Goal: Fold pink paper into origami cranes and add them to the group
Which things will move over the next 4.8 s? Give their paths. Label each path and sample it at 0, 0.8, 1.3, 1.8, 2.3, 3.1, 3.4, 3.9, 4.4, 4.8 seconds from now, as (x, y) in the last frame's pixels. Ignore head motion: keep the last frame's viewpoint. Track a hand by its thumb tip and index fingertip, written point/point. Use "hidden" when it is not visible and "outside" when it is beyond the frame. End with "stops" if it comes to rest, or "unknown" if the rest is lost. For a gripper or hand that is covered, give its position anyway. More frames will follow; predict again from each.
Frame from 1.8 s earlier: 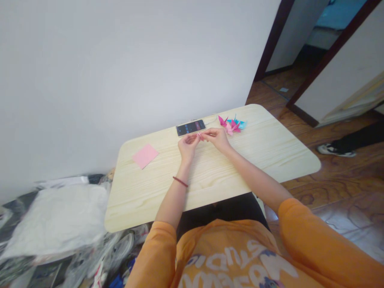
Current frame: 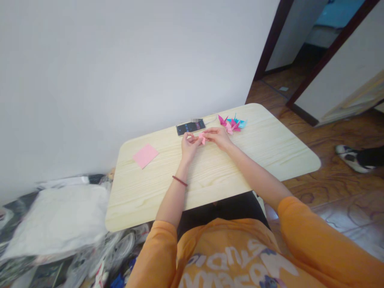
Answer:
left hand: (204, 137)/(193, 137) (205, 137)/(196, 140) (206, 138)/(200, 133) (207, 139)/(202, 135) (204, 138)/(198, 135) (199, 135)/(196, 133) stops
right hand: (201, 136)/(204, 133) (203, 133)/(206, 134) (205, 128)/(209, 129) (204, 130)/(206, 129) (203, 132)/(205, 132) (200, 133)/(197, 133) (200, 135)/(198, 134) (200, 133)/(201, 136) (202, 133)/(204, 133) (204, 133)/(205, 132)

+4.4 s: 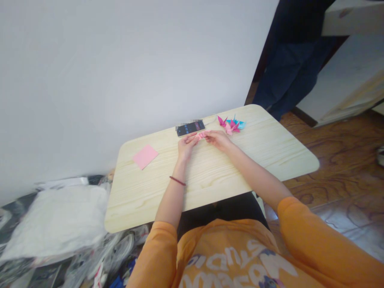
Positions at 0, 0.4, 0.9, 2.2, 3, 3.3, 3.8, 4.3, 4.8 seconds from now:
light pink origami crane: (201, 136) (201, 136) (201, 137) (202, 139) (200, 143) stops
left hand: (200, 137)/(196, 134) (199, 137)/(195, 134) (199, 137)/(193, 136) (201, 141)/(197, 129) (203, 142)/(201, 144) (200, 140)/(201, 141) (201, 143)/(200, 143) stops

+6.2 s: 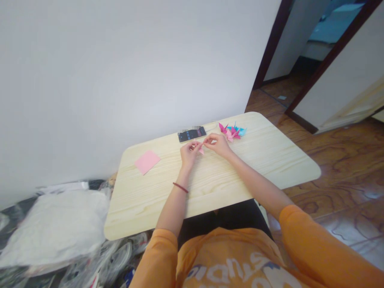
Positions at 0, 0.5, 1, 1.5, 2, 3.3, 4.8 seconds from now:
light pink origami crane: (200, 149) (200, 149) (200, 149) (199, 148) (199, 146) (202, 145) (215, 136)
left hand: (202, 144)/(201, 146) (202, 144)/(200, 148) (202, 144)/(201, 146) (201, 144)/(200, 146) (202, 145)/(201, 145) (204, 145)/(201, 142) (196, 143)/(193, 139)
right hand: (204, 144)/(204, 144) (204, 144)/(204, 144) (204, 144)/(204, 144) (202, 144)/(202, 144) (203, 145)/(204, 144) (204, 140)/(206, 142) (219, 132)/(216, 132)

